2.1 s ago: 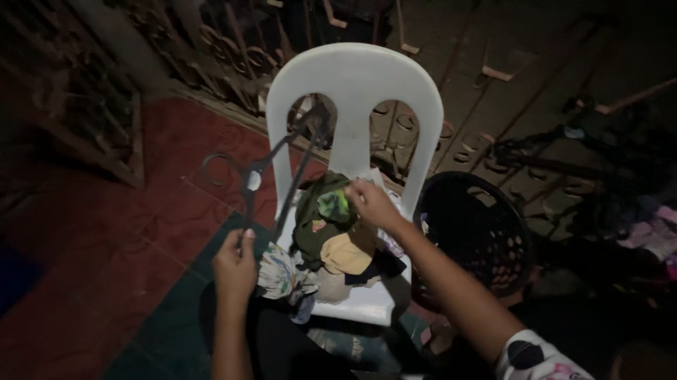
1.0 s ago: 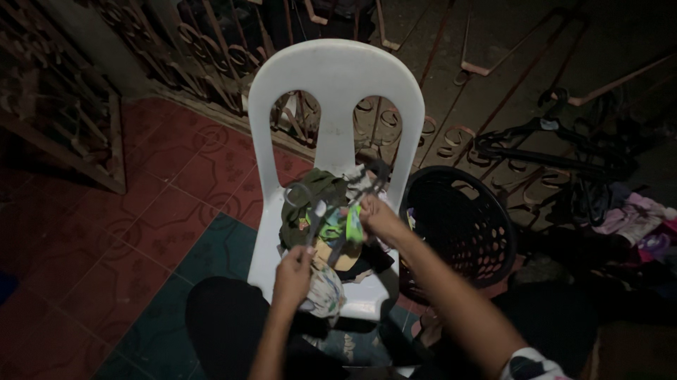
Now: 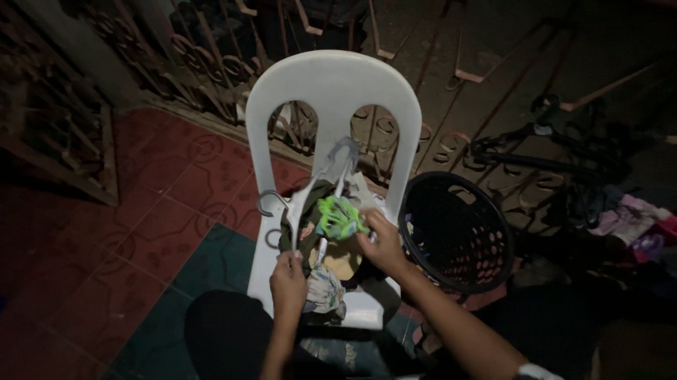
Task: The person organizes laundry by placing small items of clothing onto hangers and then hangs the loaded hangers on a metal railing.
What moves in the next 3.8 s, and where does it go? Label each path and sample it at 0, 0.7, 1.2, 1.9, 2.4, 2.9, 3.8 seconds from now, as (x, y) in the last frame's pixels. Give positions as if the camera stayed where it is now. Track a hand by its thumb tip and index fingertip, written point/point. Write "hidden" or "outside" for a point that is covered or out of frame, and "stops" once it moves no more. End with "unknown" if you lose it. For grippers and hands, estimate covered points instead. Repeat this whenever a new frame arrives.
dark gray plastic hanger: (309, 209) (343, 180) (373, 184) (356, 183) (349, 193) (321, 184) (306, 179)
neon green patterned garment: (340, 217) (343, 247) (356, 243) (352, 244) (350, 242) (345, 243) (297, 251)
white printed garment: (323, 290) (325, 277) (343, 281) (343, 277) (347, 280) (329, 272) (279, 275)
left hand: (296, 253)/(297, 253) (313, 226)/(310, 222) (336, 232)/(337, 232) (329, 232)/(323, 224) (330, 245)/(326, 239) (306, 231)/(305, 230) (270, 233)/(265, 230)
right hand: (363, 233)/(369, 227) (368, 268)/(361, 260) (358, 253)/(352, 238) (356, 248)/(360, 250) (358, 251)/(362, 224) (367, 263)/(359, 252) (358, 253)/(356, 247)

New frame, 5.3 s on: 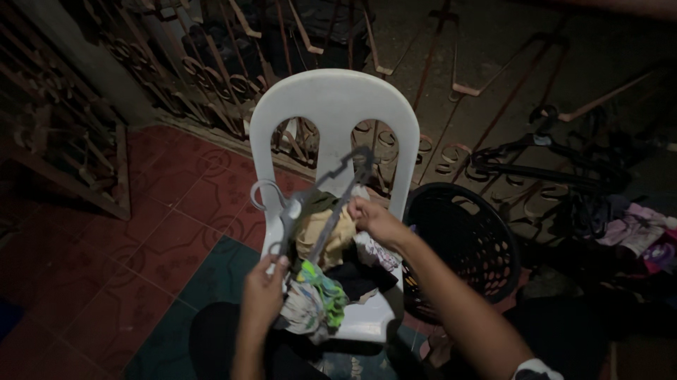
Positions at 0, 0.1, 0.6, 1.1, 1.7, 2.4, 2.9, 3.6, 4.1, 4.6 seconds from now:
dark gray plastic hanger: (307, 210) (314, 224) (331, 245) (319, 246) (329, 229) (324, 223) (322, 237) (322, 235) (328, 236) (327, 240)
neon green patterned garment: (323, 289) (328, 299) (335, 300) (335, 302) (340, 291) (342, 285) (340, 293) (344, 303) stops
pale yellow garment: (326, 234) (334, 250) (340, 260) (330, 255) (343, 248) (349, 247) (346, 261) (340, 259) (346, 265) (341, 267)
white printed garment: (303, 309) (310, 317) (329, 323) (326, 324) (328, 316) (328, 312) (326, 317) (334, 332) stops
left hand: (285, 258)/(287, 263) (292, 270)/(290, 273) (317, 285)/(314, 286) (311, 288)/(309, 288) (312, 272)/(312, 274) (305, 267)/(303, 269) (306, 272)/(305, 275) (340, 266)/(335, 259) (334, 263)/(335, 261) (326, 261)/(323, 262)
right hand: (354, 226)/(356, 216) (360, 236)/(358, 230) (355, 256)/(353, 255) (329, 255)/(322, 250) (351, 253)/(350, 238) (384, 268)/(365, 247) (365, 274)/(372, 275) (348, 264)/(354, 263) (355, 277)/(361, 269) (365, 279)/(364, 279)

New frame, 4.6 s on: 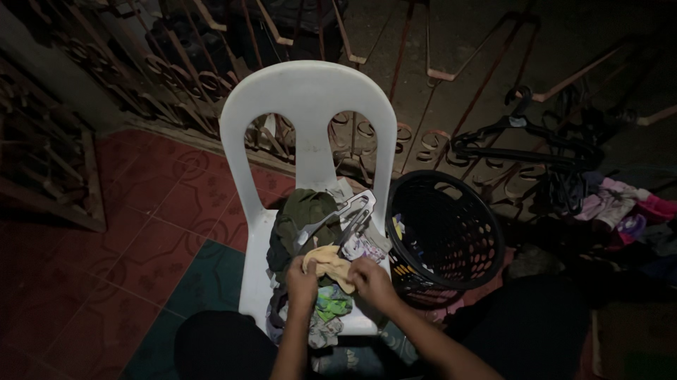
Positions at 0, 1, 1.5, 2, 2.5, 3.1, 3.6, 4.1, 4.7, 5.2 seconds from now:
dark gray plastic hanger: (313, 239) (317, 241) (328, 237) (321, 214) (318, 225) (314, 228) (316, 236) (310, 224) stops
neon green patterned garment: (333, 304) (339, 307) (334, 295) (332, 285) (340, 295) (344, 295) (348, 299) (330, 297) (330, 300) (322, 300)
pale yellow garment: (329, 265) (336, 262) (344, 259) (343, 243) (346, 257) (345, 255) (353, 269) (339, 257) (336, 263) (343, 276)
white printed garment: (324, 331) (324, 331) (324, 321) (321, 312) (329, 320) (336, 320) (343, 323) (321, 323) hidden hidden
left hand: (313, 260)/(311, 261) (336, 284)/(322, 255) (335, 266)/(319, 242) (334, 259)/(328, 240) (334, 262)/(331, 247) (341, 257)/(339, 249) (344, 261)/(342, 252) (335, 256)/(333, 247) (325, 253)/(315, 244) (331, 248)/(323, 245)
right hand: (353, 276)/(352, 275) (354, 256)/(363, 252) (365, 273)/(359, 281) (368, 245)/(367, 233) (344, 250)/(351, 247) (360, 252)/(363, 248) (374, 266)/(378, 275) (368, 259)/(368, 251) (346, 295)/(356, 297) (373, 269)/(366, 283)

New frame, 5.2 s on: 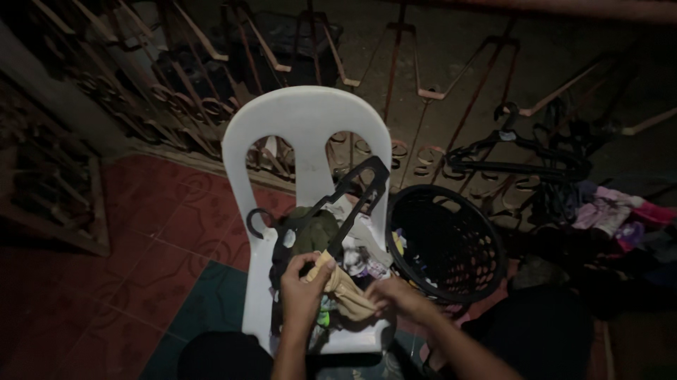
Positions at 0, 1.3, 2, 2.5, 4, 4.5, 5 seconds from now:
dark gray plastic hanger: (305, 239) (303, 234) (272, 255) (207, 245) (275, 243) (287, 256) (322, 273)
neon green patterned garment: (323, 312) (320, 314) hidden hidden (297, 322) (307, 334) (338, 347)
pale yellow garment: (343, 289) (347, 293) (300, 314) (252, 287) (314, 298) (324, 311) (357, 327)
olive green garment: (312, 232) (312, 232) (312, 232) (308, 240) (354, 239) (346, 258) (357, 253)
white printed garment: hidden (316, 338) (222, 332) (176, 342) hidden hidden hidden
left hand: (330, 261)/(322, 259) (323, 263)/(328, 261) (291, 274)/(278, 265) (239, 260)/(222, 258) (301, 262)/(294, 263) (312, 275)/(303, 275) (346, 291)/(339, 292)
right hand: (373, 281)/(366, 296) (354, 281)/(336, 266) (309, 290)/(302, 297) (315, 267)/(322, 257) (366, 223)/(353, 215) (359, 253)/(348, 246) (377, 275)/(358, 259)

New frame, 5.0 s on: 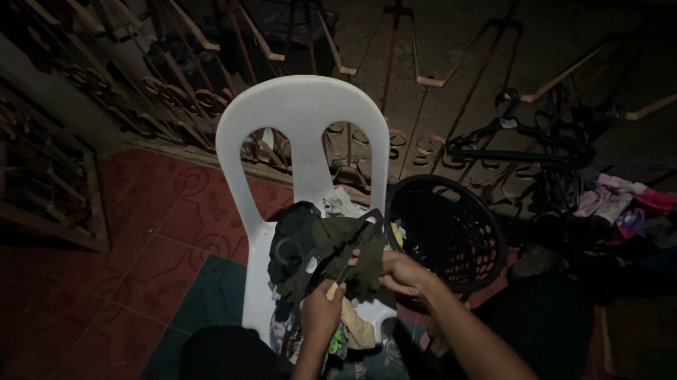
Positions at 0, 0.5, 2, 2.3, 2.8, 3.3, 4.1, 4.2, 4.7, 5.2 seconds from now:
dark gray plastic hanger: (319, 268) (325, 272) (293, 252) (298, 254) (296, 249) (298, 248) (298, 256) (298, 256) (301, 263) (305, 275)
neon green patterned garment: (336, 342) hidden (316, 320) (326, 320) (330, 314) (327, 317) (314, 324) (317, 328) hidden hidden
pale yellow garment: (355, 322) (355, 324) (329, 295) (344, 303) (347, 297) (348, 303) (331, 307) (331, 309) (337, 320) (330, 331)
olive green garment: (352, 251) (352, 258) (340, 253) (347, 255) (350, 250) (354, 253) (336, 265) (337, 267) (338, 281) (346, 298)
left hand: (344, 286)/(337, 287) (349, 292)/(340, 285) (309, 265)/(304, 268) (321, 269)/(319, 272) (319, 264)/(321, 265) (321, 265)/(325, 266) (312, 276)/(304, 271) (314, 280)/(304, 270) (324, 273)/(314, 269) (327, 278)/(319, 274)
right hand: (375, 269)/(356, 253) (357, 266)/(356, 254) (354, 270)/(357, 259) (359, 266)/(355, 257) (371, 261)/(363, 246) (380, 272)/(370, 245) (348, 263)/(350, 261) (344, 262)/(346, 256) (338, 275)/(337, 262) (360, 308)/(354, 283)

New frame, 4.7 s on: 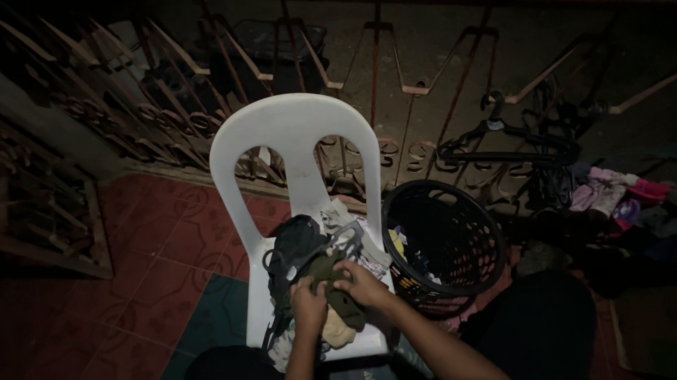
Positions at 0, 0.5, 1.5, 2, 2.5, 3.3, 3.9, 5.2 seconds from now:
dark gray plastic hanger: (299, 274) (304, 286) (293, 278) (296, 282) (278, 292) (284, 289) (284, 284) (291, 276)
pale yellow garment: (337, 329) (331, 342) (320, 351) (323, 344) (326, 352) (327, 342) (326, 343) (325, 324)
olive green garment: (334, 290) (342, 306) (320, 307) (336, 300) (311, 298) (331, 308) (314, 301) (330, 284)
white printed garment: (281, 349) (273, 350) hidden hidden hidden hidden (305, 366) hidden
left hand: (322, 284)/(313, 280) (325, 288)/(317, 284) (321, 267)/(312, 265) (332, 283)/(327, 266) (321, 265)/(321, 262) (322, 274)/(323, 273) (322, 325)/(295, 286) (311, 300)/(300, 291)
right hand: (337, 284)/(335, 272) (360, 316)/(353, 292) (328, 327)/(324, 298) (335, 306)/(349, 295) (315, 308)/(324, 311) (343, 268)/(344, 252) (322, 313)/(328, 280) (338, 305)/(342, 290)

